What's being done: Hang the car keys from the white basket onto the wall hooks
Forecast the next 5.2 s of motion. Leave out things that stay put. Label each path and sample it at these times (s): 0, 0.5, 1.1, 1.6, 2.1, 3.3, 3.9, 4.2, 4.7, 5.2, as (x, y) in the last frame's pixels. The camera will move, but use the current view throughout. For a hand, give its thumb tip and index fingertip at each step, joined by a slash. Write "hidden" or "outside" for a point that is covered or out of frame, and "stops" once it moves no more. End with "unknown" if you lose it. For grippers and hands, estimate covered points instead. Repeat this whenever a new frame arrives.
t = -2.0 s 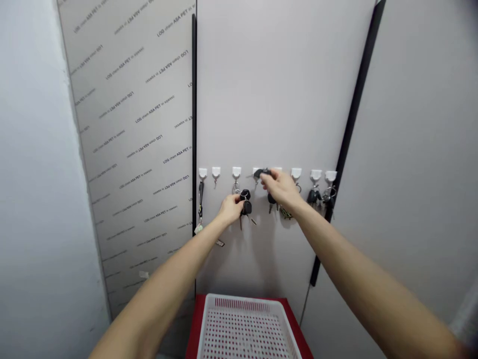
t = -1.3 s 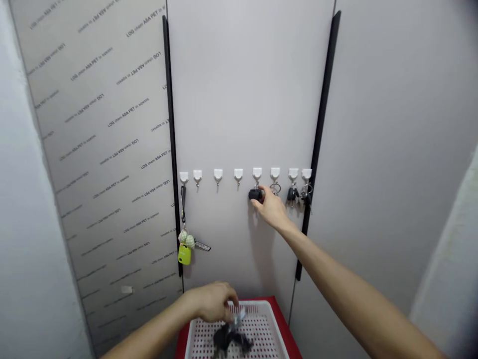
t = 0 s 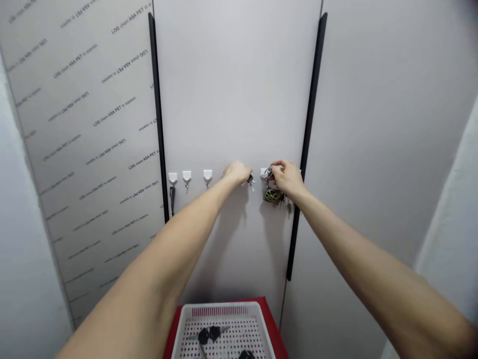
lanyard keys with neon green tag: (173, 202) (173, 202) (173, 202) (173, 202) (170, 241) (182, 289) (203, 334) (208, 322) (202, 323) (202, 323)
keys with wide black fob: (249, 179) (236, 244) (219, 330) hidden hidden hidden hidden hidden hidden hidden
keys with olive green fob: (273, 190) (270, 183) (239, 340) (239, 340) (239, 340) (239, 340) hidden hidden hidden hidden
slim black-headed keys on small ring: (282, 195) (282, 195) (282, 195) (282, 192) (283, 177) hidden hidden hidden hidden hidden
black and silver key bunch: (294, 197) (294, 197) (294, 197) hidden hidden hidden (233, 326) (236, 335) (232, 348) (232, 348)
right hand: (273, 170)/(269, 170) (267, 168)/(264, 168) (258, 276)/(251, 272) (280, 196)/(285, 192) (286, 177)/(290, 179) unknown

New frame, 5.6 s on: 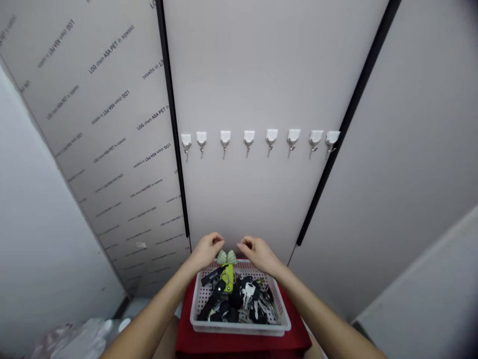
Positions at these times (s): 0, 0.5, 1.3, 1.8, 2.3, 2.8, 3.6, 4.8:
lanyard keys with neon green tag: (226, 275) (227, 275) (226, 276) (226, 275) (222, 272) (223, 274) (212, 253) (218, 252)
left hand: (225, 242)/(226, 246) (219, 274)/(222, 268) (221, 276)/(225, 265) (217, 278)/(223, 272) (216, 268)/(219, 257) (220, 269)/(223, 263) (218, 249)/(214, 242) (218, 248)/(214, 244)
right hand: (238, 244)/(240, 251) (234, 277)/(228, 268) (232, 270)/(226, 265) (233, 270)/(229, 267) (231, 257)/(226, 259) (231, 261)/(224, 258) (221, 257)/(221, 241) (233, 244)/(228, 236)

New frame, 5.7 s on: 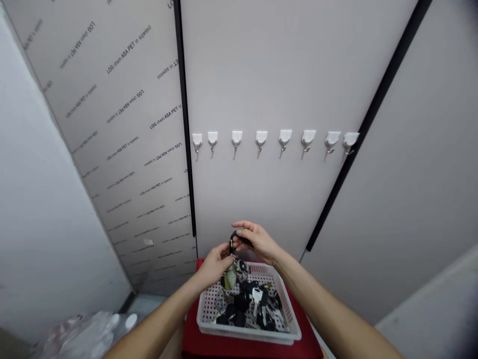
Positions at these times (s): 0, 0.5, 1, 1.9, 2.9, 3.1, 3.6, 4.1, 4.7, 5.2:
lanyard keys with neon green tag: (232, 269) (235, 280) (235, 274) (209, 207) (196, 202) (192, 201) (194, 203) (199, 204) stops
slim black-headed keys on small ring: hidden hidden hidden hidden hidden hidden hidden hidden (228, 273) (237, 278)
left hand: (238, 260)/(240, 252) (242, 256)/(244, 255) (241, 253)/(240, 257) (213, 185)/(216, 189) (202, 184)/(199, 190) (198, 177)/(196, 184) (197, 189)/(197, 185) (236, 282)/(238, 270) (230, 277)/(233, 273) (236, 276)/(240, 272)
right hand: (237, 233)/(234, 227) (232, 246)/(230, 246) (235, 228)/(233, 228) (212, 169)/(220, 169) (194, 163)/(196, 163) (194, 155)/(197, 155) (199, 175)/(201, 174) (253, 291)/(250, 284) (251, 273)/(248, 274) (240, 268)/(236, 267)

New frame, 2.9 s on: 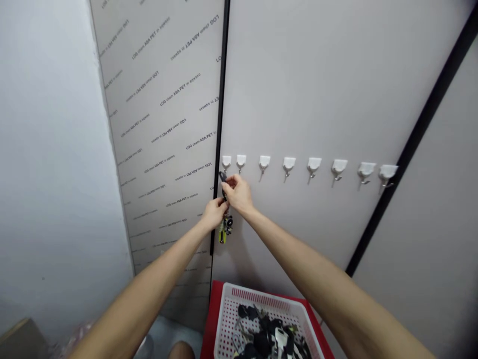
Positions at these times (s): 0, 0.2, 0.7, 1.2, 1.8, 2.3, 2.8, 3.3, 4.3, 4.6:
slim black-headed keys on small ring: hidden hidden hidden hidden (246, 303) (258, 311) (257, 260) (245, 187) (238, 185) (238, 185)
left hand: (229, 203)/(226, 209) (227, 196)/(224, 203) (223, 208)/(223, 204) (259, 316)/(260, 301) (251, 309)/(253, 304) (259, 308)/(263, 304) (269, 267)/(267, 257) (250, 178)/(251, 183) (260, 354)/(264, 336) outside/(250, 349)
right hand: (224, 184)/(226, 183) (225, 177)/(227, 176) (227, 195)/(228, 194) (276, 331)/(272, 321) (275, 308)/(270, 308) (263, 300)/(258, 298) (262, 252)/(261, 255) (251, 172)/(247, 170) (278, 341)/(267, 321) (278, 337)/(268, 324)

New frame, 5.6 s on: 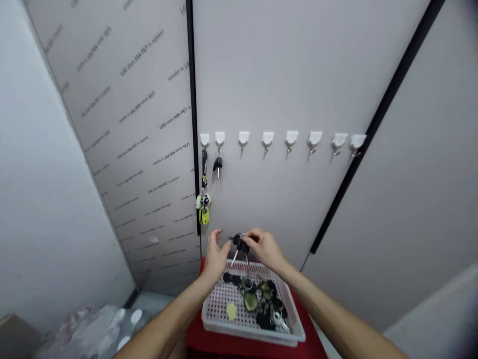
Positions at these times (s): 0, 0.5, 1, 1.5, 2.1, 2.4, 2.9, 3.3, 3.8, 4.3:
black keys on large ring: (240, 245) (243, 160) (240, 163) stops
keys with olive green fob: (252, 296) (252, 296) (252, 296) (252, 296) (242, 300) (242, 304) (250, 278) (261, 184) (264, 170) (259, 173)
left hand: (230, 241)/(226, 233) (240, 163)/(237, 160) (238, 200)/(234, 187) (237, 298)/(241, 288) (234, 295)/(242, 285) (234, 297)/(243, 284) (252, 271)/(255, 268) (261, 185)/(260, 172) (261, 185)/(264, 169) (243, 284)/(249, 277)
right hand: (243, 237)/(242, 243) (247, 149)/(245, 155) (253, 173)/(251, 169) (257, 298)/(251, 283) (250, 298)/(246, 294) (255, 297)/(252, 295) (254, 260)/(253, 268) (269, 166)/(268, 171) (274, 156)/(271, 154) (267, 281)/(261, 277)

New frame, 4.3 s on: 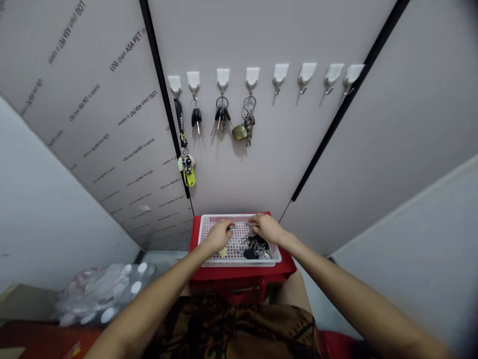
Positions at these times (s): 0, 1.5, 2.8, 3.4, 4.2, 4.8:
small round-headed black keys: (229, 227) (274, 110) stops
black and silver key bunch: (261, 250) (261, 250) (252, 238) (246, 215) (248, 198) (281, 151)
left hand: (232, 232)/(237, 226) (275, 127)/(275, 106) (240, 231)/(241, 233) (238, 202)/(238, 203) (235, 195)/(234, 196) (270, 170)/(273, 156)
right hand: (253, 227)/(247, 225) (281, 97)/(282, 103) (255, 229)/(254, 231) (252, 219)/(247, 218) (253, 203)/(251, 206) (288, 141)/(283, 148)

